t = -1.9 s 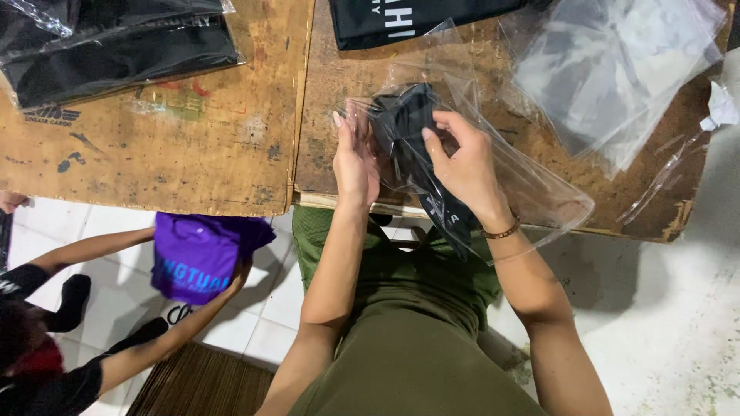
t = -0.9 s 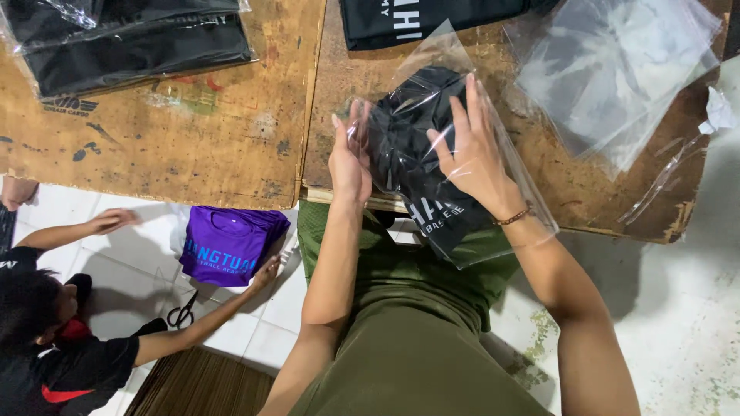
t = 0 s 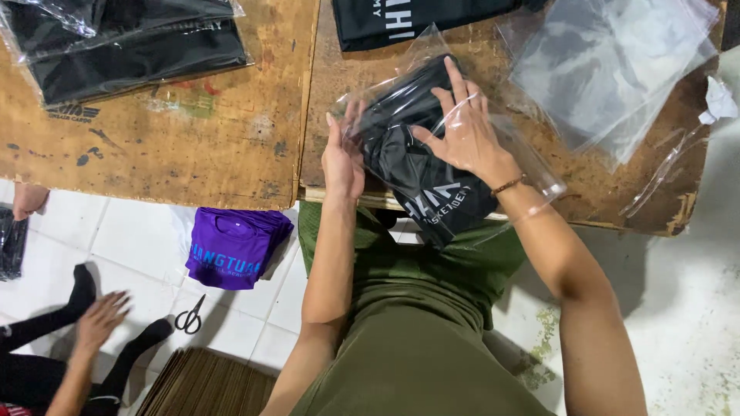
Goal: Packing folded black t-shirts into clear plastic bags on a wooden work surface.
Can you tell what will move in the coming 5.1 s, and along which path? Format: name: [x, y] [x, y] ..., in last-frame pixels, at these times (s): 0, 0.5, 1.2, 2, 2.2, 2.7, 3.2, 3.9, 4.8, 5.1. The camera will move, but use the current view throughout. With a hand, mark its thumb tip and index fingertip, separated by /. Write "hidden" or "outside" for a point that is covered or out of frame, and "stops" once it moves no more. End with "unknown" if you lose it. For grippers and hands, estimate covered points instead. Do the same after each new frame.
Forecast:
folded black printed t-shirt: [425, 153] [428, 148] [434, 142] [425, 149] [428, 148] [428, 149] [428, 148] [446, 159] [468, 148] [467, 147]
clear plastic bag: [439, 148] [435, 144] [437, 144] [437, 146] [437, 146] [438, 145] [436, 144] [455, 155] [470, 149] [470, 144]
left hand: [328, 117]/[354, 100] [324, 117]/[350, 99] [327, 116]/[351, 102] [327, 117]/[354, 100] [329, 116]/[355, 100] [330, 118]/[355, 100] [348, 116]/[352, 102] [355, 110]/[368, 100] [408, 115]/[397, 124] [429, 102]/[409, 106]
right hand: [413, 134]/[434, 91] [418, 162]/[422, 108] [415, 132]/[422, 128] [436, 112]/[431, 72] [445, 109]/[436, 83] [435, 107]/[443, 70] [470, 156]/[468, 110] [486, 164]/[510, 141] [473, 183]/[523, 157] [468, 189]/[520, 160]

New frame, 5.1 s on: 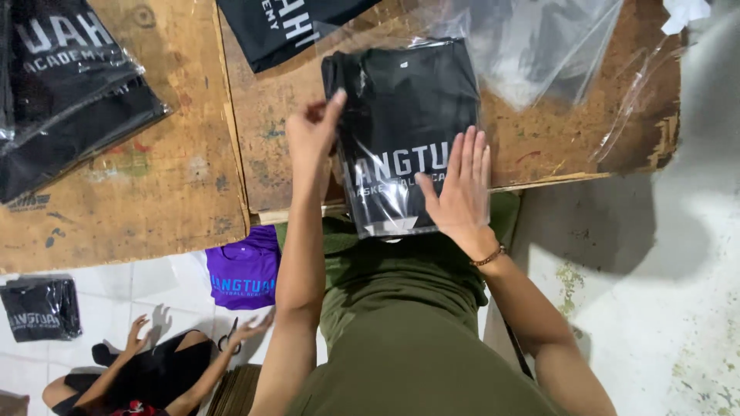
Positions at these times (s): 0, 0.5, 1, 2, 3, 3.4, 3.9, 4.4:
folded black printed t-shirt: [402, 133] [401, 130] [403, 132] [382, 124] [398, 131] stops
clear plastic bag: [405, 129] [404, 127] [404, 128] [382, 121] [398, 126] stops
left hand: [350, 99]/[338, 106] [353, 113]/[342, 110] [344, 125]/[336, 123] [318, 94]/[309, 99] [335, 84]/[325, 76] [337, 78]/[332, 79] [348, 73]/[330, 65] [337, 71]/[328, 67]
right hand: [415, 176]/[459, 133] [402, 179]/[444, 130] [413, 176]/[457, 137] [425, 61]/[460, 77] [467, 47]/[485, 17] [447, 56]/[451, 53] [445, 50]/[475, 22] [459, 48]/[465, 31]

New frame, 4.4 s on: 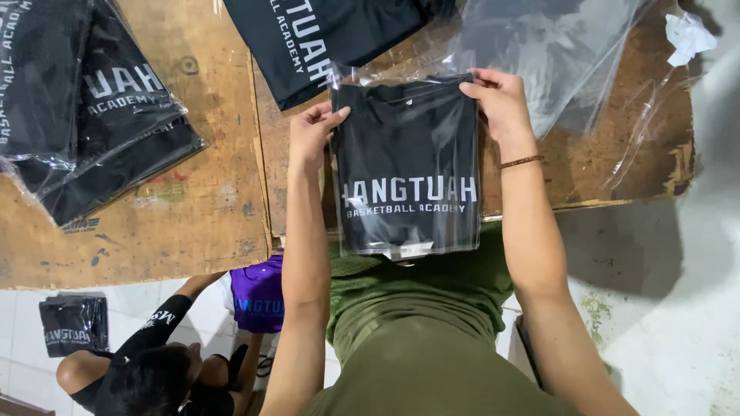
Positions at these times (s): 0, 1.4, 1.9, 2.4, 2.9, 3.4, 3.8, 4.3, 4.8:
folded black printed t-shirt: [407, 162] [415, 156] [416, 158] [424, 164] [435, 170] [445, 224] [414, 159] [415, 173] [412, 173]
clear plastic bag: [407, 156] [415, 149] [416, 151] [424, 157] [435, 176] [446, 240] [413, 153] [414, 165] [410, 166]
left hand: [348, 110]/[341, 107] [343, 84]/[335, 82] [363, 173]/[346, 168] [372, 188]/[361, 194] [386, 211]/[368, 218] [343, 244]/[346, 227] [300, 111]/[299, 97] [364, 209]/[350, 201] [334, 99]/[336, 106]
right hand: [461, 87]/[467, 72] [486, 67]/[495, 60] [480, 134]/[488, 129] [475, 181]/[482, 166] [480, 214]/[486, 212] [588, 236]/[552, 214] [513, 81]/[499, 83] [469, 184]/[485, 177] [403, 101]/[404, 92]

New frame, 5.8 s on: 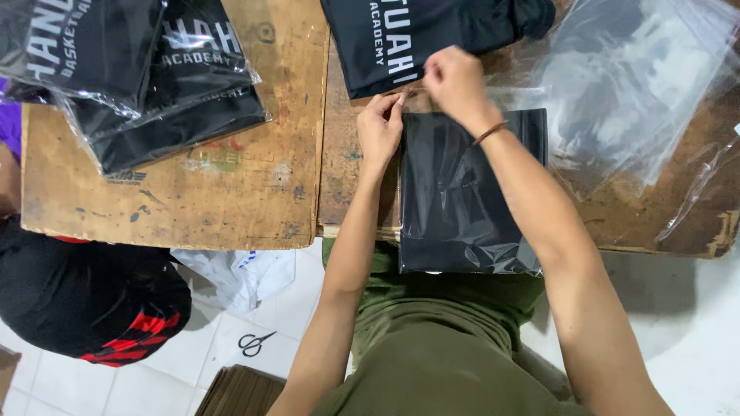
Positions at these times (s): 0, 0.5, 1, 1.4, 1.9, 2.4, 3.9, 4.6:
folded black printed t-shirt: [472, 191] [471, 188] [472, 188] [474, 188] [475, 189] [474, 188] [510, 149] [454, 152]
clear plastic bag: [472, 183] [472, 180] [473, 181] [474, 182] [475, 185] [474, 188] [510, 149] [454, 152]
left hand: [402, 97]/[404, 95] [399, 98]/[401, 95] [409, 102]/[406, 113] [406, 97]/[407, 106] [405, 100]/[406, 105] [409, 94]/[406, 110] [439, 107]/[421, 98] [451, 158]/[439, 123]
right hand: [433, 67]/[428, 70] outside [612, 83]/[710, 73] [558, 96]/[557, 104] [553, 101]/[555, 103] [567, 83]/[553, 102] [663, 96]/[670, 84] [458, 163]/[467, 128]

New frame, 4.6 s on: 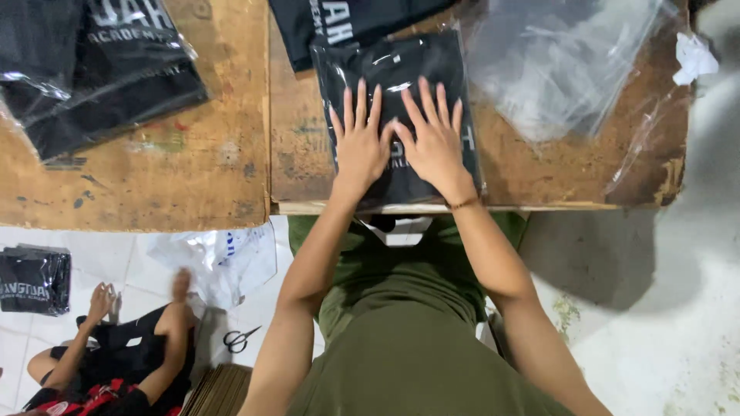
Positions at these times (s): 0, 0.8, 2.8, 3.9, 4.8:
folded black printed t-shirt: [398, 118] [399, 136] [38, 52] [119, 41] [119, 41]
clear plastic bag: [398, 118] [399, 136] [38, 52] [119, 41] [119, 41]
thin clear plastic strip: [642, 133] [642, 133] [642, 133] [650, 130] [709, 148]
left hand: [394, 123]/[378, 88] [387, 97]/[371, 67] outside [455, 403]/[431, 414] [418, 332]/[472, 309]
right hand: [397, 125]/[403, 89] [393, 91]/[400, 54] [418, 141]/[418, 134] [604, 57]/[613, 43] [671, 124]/[696, 108]

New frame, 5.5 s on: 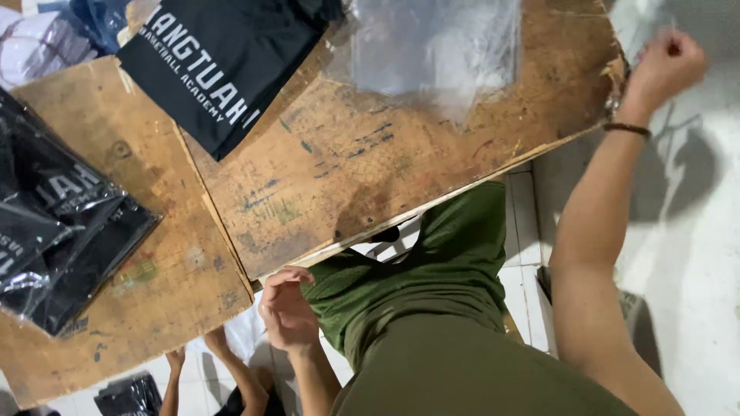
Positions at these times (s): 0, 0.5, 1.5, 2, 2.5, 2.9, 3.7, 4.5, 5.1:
clear plastic bag: hidden hidden hidden hidden hidden [430, 39] [426, 39] [348, 181] [326, 178]
left hand: [269, 305]/[298, 275] [302, 274]/[320, 251] [329, 226]/[329, 223] [332, 204]/[331, 209] [326, 206]/[326, 212] [325, 205]/[325, 214] [326, 211]/[326, 216] [244, 216]/[269, 199] [299, 207]/[290, 202]
right hand: [660, 39]/[656, 34] [654, 95]/[655, 107] [656, 81]/[666, 81] [661, 113]/[651, 134] unknown

